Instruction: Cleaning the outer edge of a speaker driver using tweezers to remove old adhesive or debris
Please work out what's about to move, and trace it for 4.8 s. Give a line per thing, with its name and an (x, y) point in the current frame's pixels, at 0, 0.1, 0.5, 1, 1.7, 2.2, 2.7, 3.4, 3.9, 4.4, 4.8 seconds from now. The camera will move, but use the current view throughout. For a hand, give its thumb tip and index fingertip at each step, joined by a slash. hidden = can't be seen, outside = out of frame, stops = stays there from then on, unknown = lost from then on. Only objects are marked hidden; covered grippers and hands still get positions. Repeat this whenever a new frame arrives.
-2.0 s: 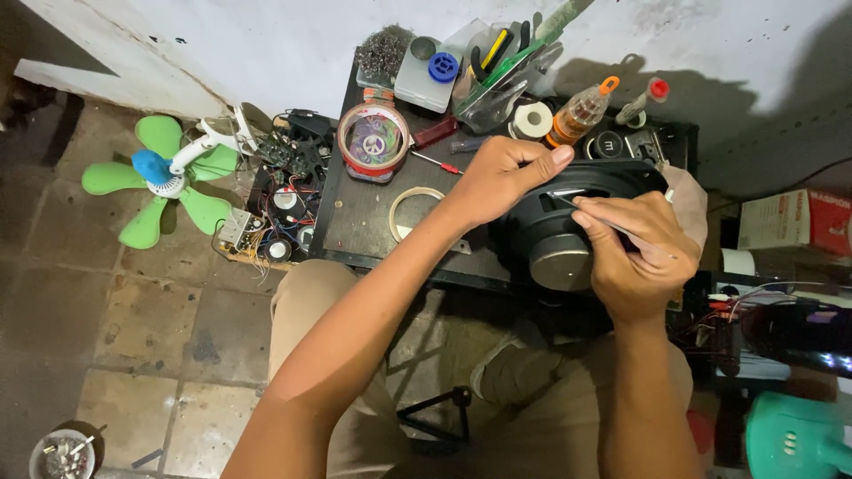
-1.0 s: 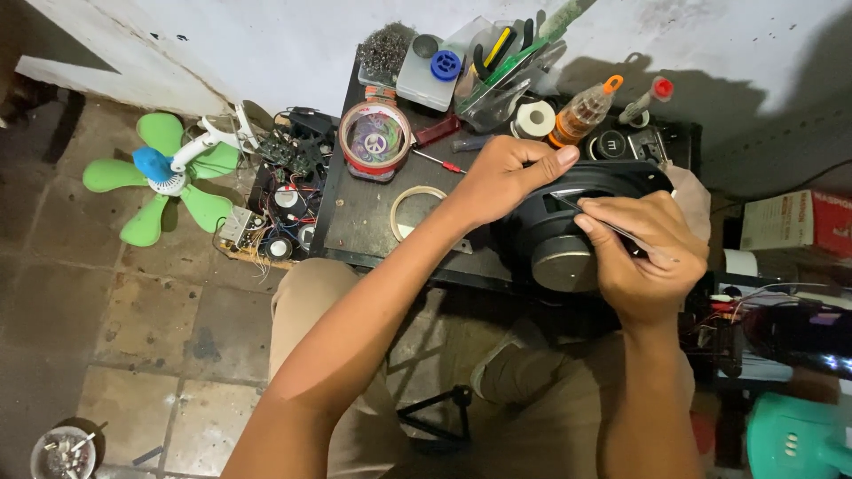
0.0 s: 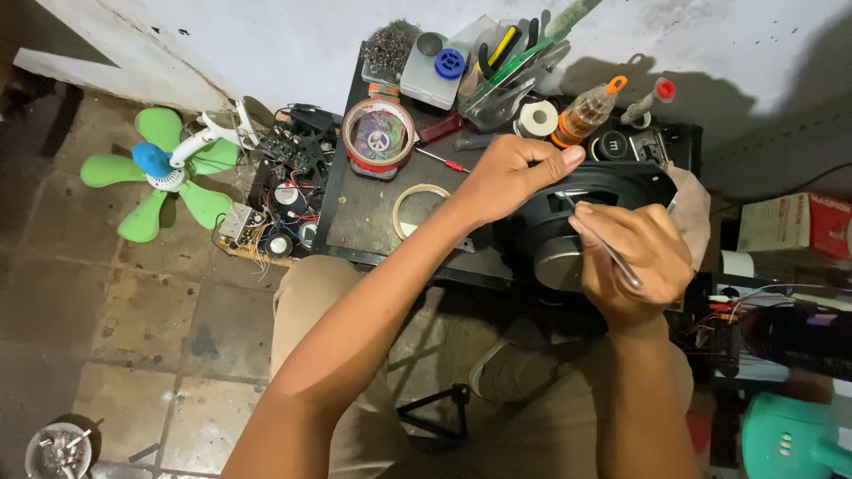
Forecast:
metal tweezers: (604, 243) (607, 244) (618, 240) (621, 238) (615, 238) (612, 237) (615, 235) (621, 235) (622, 236) (617, 233) (632, 235)
left hand: (573, 151)/(544, 198) (573, 152)/(544, 198) (581, 154)/(521, 176) stops
right hand: (584, 214)/(573, 219) (584, 211)/(576, 217) (589, 209)/(589, 216) (589, 208)/(591, 214) (582, 208)/(586, 216) (586, 208)/(580, 218) (581, 208)/(581, 212) (584, 207)/(589, 214) (587, 207)/(590, 212) (588, 204)/(586, 211) (597, 202)/(593, 211)

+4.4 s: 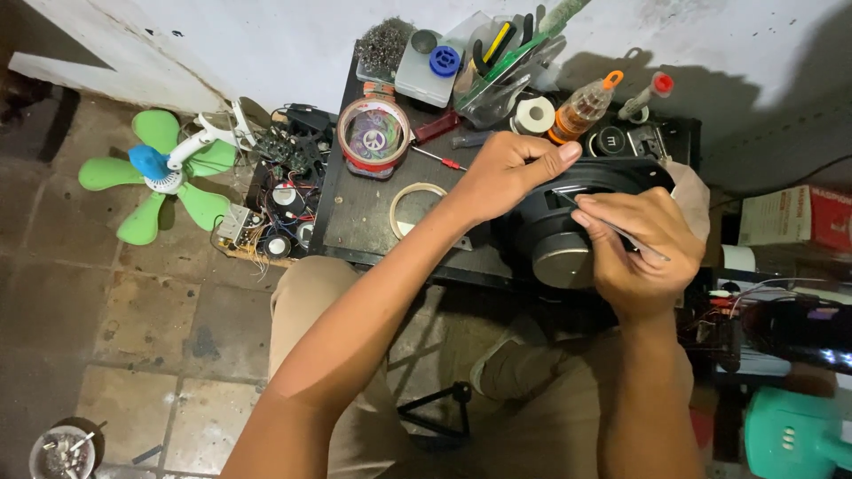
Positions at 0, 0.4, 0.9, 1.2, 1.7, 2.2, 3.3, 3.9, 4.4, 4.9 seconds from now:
left hand: (576, 149)/(517, 175) (578, 151)/(519, 173) (578, 151)/(518, 174) (578, 150)/(517, 173) (576, 152)/(523, 180) (577, 151)/(518, 173) (578, 150)/(517, 173) (573, 148)/(535, 195) (575, 150)/(540, 195) (577, 146)/(543, 194)

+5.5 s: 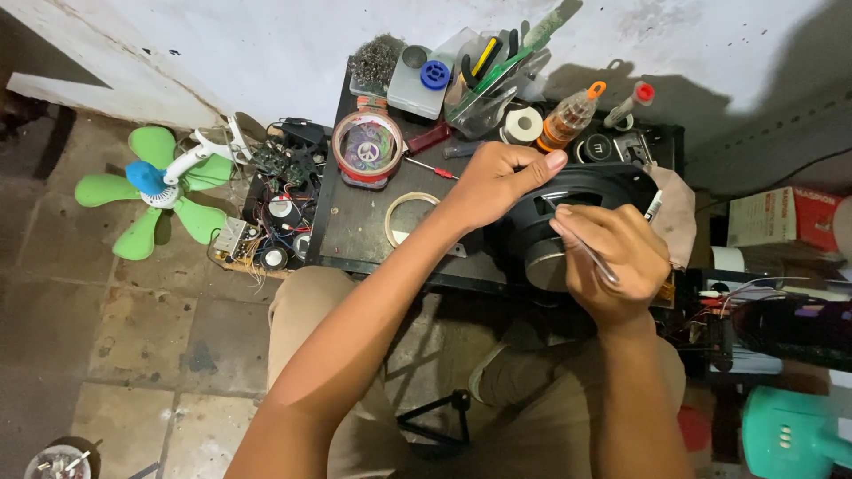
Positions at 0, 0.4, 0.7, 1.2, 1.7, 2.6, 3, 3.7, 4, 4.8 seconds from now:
black speaker driver: (556, 232) (558, 230) (565, 232) (578, 225) (573, 222) (577, 241) (567, 248) (574, 228) (574, 228) (564, 227)
metal tweezers: (584, 247) (589, 243) (643, 236) (595, 207) (487, 285) (493, 276) stops
black-handled pliers: (503, 56) (503, 56) (503, 56) (503, 56) (503, 56) (503, 56) (504, 54) (501, 24) (619, 84) (533, 185)
left hand: (554, 157)/(540, 198) (553, 157)/(535, 199) (564, 158)/(516, 184) (566, 150)/(510, 174) (561, 153)/(517, 184) (559, 165)/(537, 193) (562, 166)/(524, 201) (560, 156)/(539, 196) (564, 161)/(512, 184) (543, 177)/(540, 184)
right hand: (560, 219)/(552, 225) (567, 215)/(563, 221) (614, 222)/(609, 218) (602, 208)/(595, 204) (512, 311)/(493, 273) (536, 116)/(538, 91) (509, 50)/(517, 43) outside (652, 87)/(659, 69) (525, 205)/(574, 147)

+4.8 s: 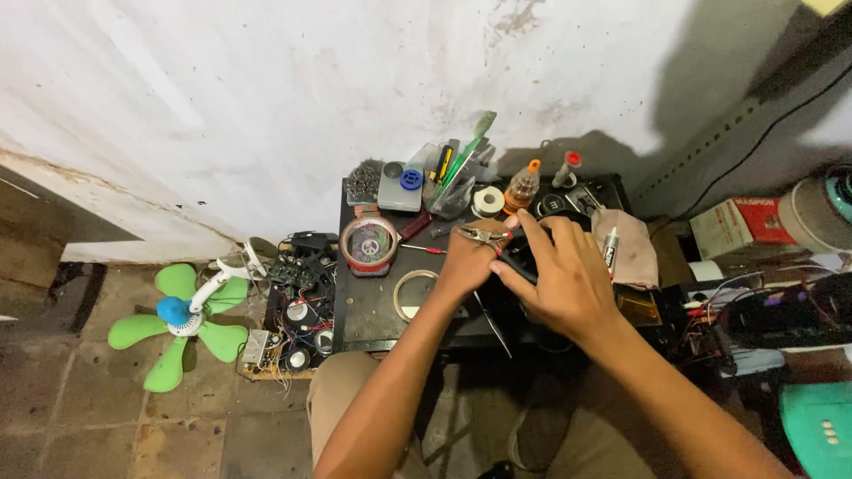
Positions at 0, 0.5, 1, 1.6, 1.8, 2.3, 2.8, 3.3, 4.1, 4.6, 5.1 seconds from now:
black-handled pliers: (501, 246) (556, 267) (552, 265) (544, 262) (540, 262) (534, 261) (531, 260) (544, 264) (542, 265) (533, 261) (552, 260)
left hand: (511, 238)/(511, 243) (512, 224)/(507, 254) (513, 223)/(499, 259) (515, 224)/(485, 252) stops
right hand: (499, 262)/(522, 213) (556, 272)/(567, 252) (551, 270)/(565, 245) (543, 270)/(568, 258) (548, 271)/(567, 263) (546, 268)/(561, 272) (546, 263)/(564, 280) (552, 267)/(570, 267) (544, 272)/(564, 256) (543, 274)/(562, 276) (559, 265)/(580, 267)

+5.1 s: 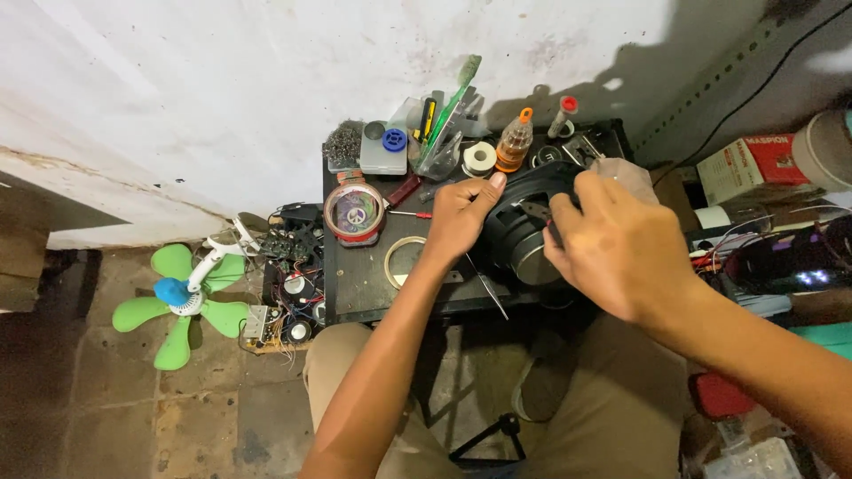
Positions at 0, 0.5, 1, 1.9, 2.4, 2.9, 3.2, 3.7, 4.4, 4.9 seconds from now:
black speaker driver: (528, 229) (539, 225) (540, 219) (536, 223) (526, 216) (528, 214) (525, 210) (522, 206) (519, 207) (533, 201)
black-handled pliers: (545, 217) (592, 203) (675, 213) (594, 272) (608, 289) (618, 265) (561, 275) hidden hidden hidden
left hand: (501, 179)/(469, 212) (503, 176)/(467, 209) (500, 174)/(468, 207) (499, 175)/(469, 206) (484, 173)/(481, 207) (477, 168)/(473, 206) (473, 165)/(470, 203) (470, 160)/(469, 199) (471, 161)/(468, 199) (485, 169)/(482, 203)
right hand: (552, 222)/(576, 222) (593, 209)/(614, 185) (679, 225)/(688, 191) (597, 292)/(595, 258) (617, 281)/(612, 319) (628, 275)/(619, 277) (550, 286)/(578, 277) (523, 305)/(556, 265) (530, 226)/(547, 180) (491, 222)/(528, 183)

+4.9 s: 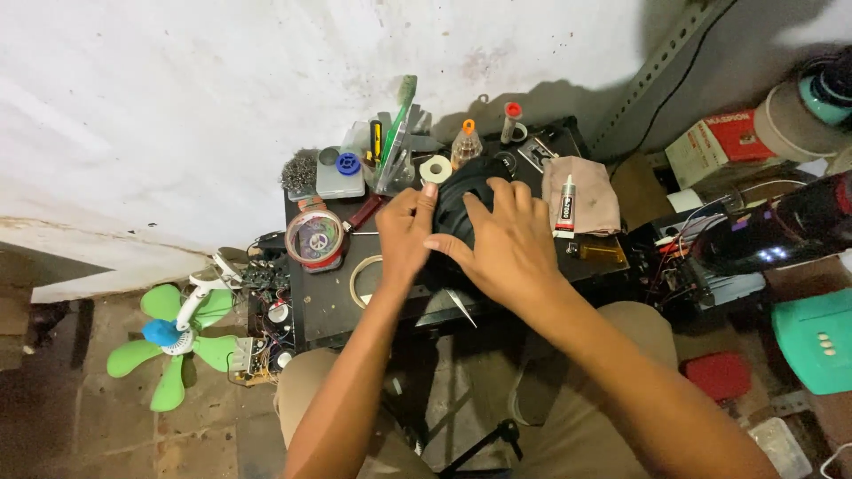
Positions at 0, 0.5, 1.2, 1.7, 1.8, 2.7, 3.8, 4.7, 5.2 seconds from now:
black speaker driver: (477, 213) (492, 230) (494, 229) (498, 231) (501, 233) (459, 212) (468, 195) (495, 222) (471, 228)
left hand: (429, 187)/(432, 219) (459, 213)/(467, 223) (459, 212)/(468, 237) (452, 210)/(460, 240) (452, 210)/(459, 240) (397, 184)/(403, 220) (405, 185)/(421, 179) (446, 215)/(437, 170) (439, 210)/(432, 171)
right hand: (431, 240)/(469, 197) (436, 270)/(487, 213) (437, 273)/(487, 216) (466, 269)/(498, 204) (488, 278)/(517, 177) (445, 231)/(490, 172) (455, 235)/(494, 177) (505, 203)/(498, 182) (519, 196)/(496, 197)

